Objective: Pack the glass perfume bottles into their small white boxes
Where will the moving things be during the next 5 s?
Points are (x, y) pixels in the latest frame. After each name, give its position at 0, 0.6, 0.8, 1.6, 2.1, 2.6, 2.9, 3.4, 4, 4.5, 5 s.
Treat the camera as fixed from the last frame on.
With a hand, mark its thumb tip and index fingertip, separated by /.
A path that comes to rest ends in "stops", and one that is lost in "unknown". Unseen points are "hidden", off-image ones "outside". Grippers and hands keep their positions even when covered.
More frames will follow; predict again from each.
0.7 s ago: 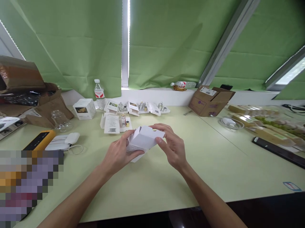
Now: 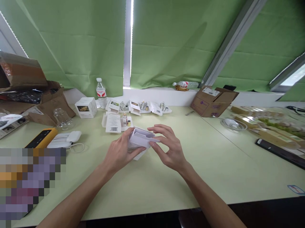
left hand: (142, 148)/(134, 129) (142, 147)/(133, 128) (142, 146)/(133, 129) (141, 146)/(133, 130) (142, 147)/(134, 132) (141, 146)/(136, 135) (141, 145)/(136, 135) (141, 146)/(136, 137) (132, 137)/(136, 138) (135, 140)/(137, 134) (136, 139)/(137, 133)
right hand: (153, 143)/(149, 143) (149, 145)/(144, 143) (149, 146)/(142, 143) (149, 146)/(141, 141) (150, 144)/(143, 141) (152, 143)/(144, 141) (152, 143)/(144, 142) (150, 143)/(144, 143) (148, 146)/(144, 145) (148, 145)/(144, 132) (147, 145)/(145, 130)

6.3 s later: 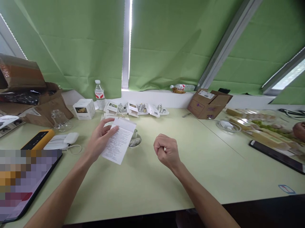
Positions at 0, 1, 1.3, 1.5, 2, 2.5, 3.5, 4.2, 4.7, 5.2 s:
small white printed perfume box: (119, 141) (114, 139) (116, 140) (117, 141) (118, 140) (118, 140) (120, 140) (129, 137) (133, 139) (133, 140)
white cardboard box insert: hidden hidden hidden hidden hidden hidden hidden (131, 134) (134, 139) (135, 142)
round glass perfume bottle with silver cap: (135, 139) (135, 139) (134, 140) (134, 140) (135, 140) (135, 141) (136, 138) (150, 127) (153, 129) (152, 134)
left hand: (118, 127)/(116, 121) (114, 128)/(112, 122) (116, 130)/(115, 124) (118, 130)/(117, 126) (118, 130)/(117, 125) (118, 130)/(118, 125) (120, 131)/(117, 125) (126, 140)/(125, 129) (128, 145)/(130, 134) (131, 148)/(132, 134)
right hand: (161, 148)/(160, 156) (140, 147)/(141, 127) (137, 146)/(136, 130) (136, 143)/(136, 131) (135, 142)/(136, 130) (135, 143)/(136, 131) (137, 143)/(136, 130) (149, 132)/(152, 126) (153, 135)/(157, 128) (152, 140)/(157, 131)

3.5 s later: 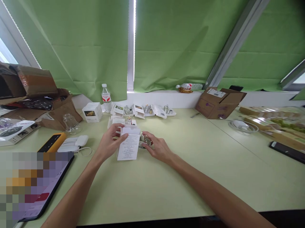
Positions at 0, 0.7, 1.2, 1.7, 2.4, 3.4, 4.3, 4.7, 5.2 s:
small white printed perfume box: (129, 143) (138, 140) (141, 141) (142, 143) (140, 141) (140, 144) (139, 145) (140, 146) (139, 148)
white cardboard box insert: hidden (139, 137) (143, 142) (144, 144) (141, 143) (142, 142) (136, 146) (136, 147) (136, 151)
round glass perfume bottle with silver cap: (144, 141) (158, 129) (162, 131) (161, 137) (151, 147) (147, 152) (146, 150) (145, 152) (144, 154)
left hand: (128, 134)/(125, 128) (134, 142)/(133, 132) (137, 147)/(138, 137) (140, 150)/(140, 137) (137, 149)/(139, 134) (137, 154)/(141, 149) (141, 154)/(143, 150) (142, 155)/(141, 153) (141, 156)/(142, 152)
right hand: (145, 145)/(143, 132) (157, 134)/(160, 127) (162, 137)/(167, 130) (161, 143)/(166, 133) (154, 153)/(155, 143) (151, 158)/(149, 146) (152, 155)/(148, 145) (152, 157)/(148, 147) (150, 160)/(146, 151)

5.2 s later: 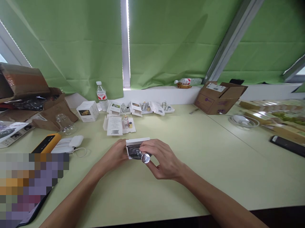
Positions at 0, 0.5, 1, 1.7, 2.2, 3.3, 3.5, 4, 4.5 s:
right hand: (146, 159)/(141, 151) (146, 160)/(140, 152) (146, 160)/(139, 153) (148, 162)/(139, 156) (147, 161)/(139, 154) (144, 160)/(139, 156) (144, 158)/(138, 156) stops

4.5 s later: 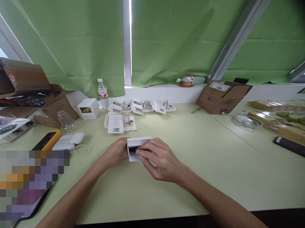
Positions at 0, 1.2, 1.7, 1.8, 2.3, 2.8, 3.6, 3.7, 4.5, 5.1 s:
small white printed perfume box: (136, 148) (137, 145) (137, 139) (137, 138) (137, 137) (139, 138) (140, 140) stops
white cardboard box insert: (133, 154) (133, 149) (134, 142) (134, 141) (136, 138) (139, 136) stops
round glass perfume bottle with silver cap: (138, 151) (137, 148) (137, 142) (137, 140) (137, 137) (139, 135) hidden hidden hidden hidden
left hand: (135, 154)/(134, 153) (135, 151)/(139, 147) (138, 147)/(137, 137) (137, 146)/(133, 134) (132, 142)/(133, 136) (133, 140)/(131, 136) (133, 139)/(134, 136) (133, 138)/(134, 136) (132, 138)/(134, 138) (134, 140)/(134, 138)
right hand: (143, 159)/(137, 156) (144, 156)/(138, 150) (145, 150)/(140, 144) (146, 148)/(141, 143) (148, 144)/(142, 140) (150, 141)/(147, 140) stops

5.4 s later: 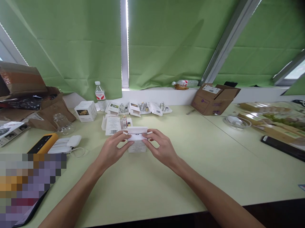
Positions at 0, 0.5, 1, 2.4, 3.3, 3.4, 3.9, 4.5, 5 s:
left hand: (132, 143)/(132, 138) (131, 142)/(132, 139) (132, 141)/(133, 139) (131, 141)/(126, 130) (131, 141)/(131, 135) (131, 141)/(131, 136) (131, 141)/(132, 136) (130, 142)/(134, 134) (130, 140)/(135, 135)
right hand: (146, 141)/(143, 138) (146, 140)/(142, 136) (146, 140)/(142, 135) (146, 141)/(148, 130) (146, 141)/(147, 130) (146, 142)/(147, 129) (146, 141)/(144, 131) (146, 141)/(141, 133) (146, 141)/(141, 135)

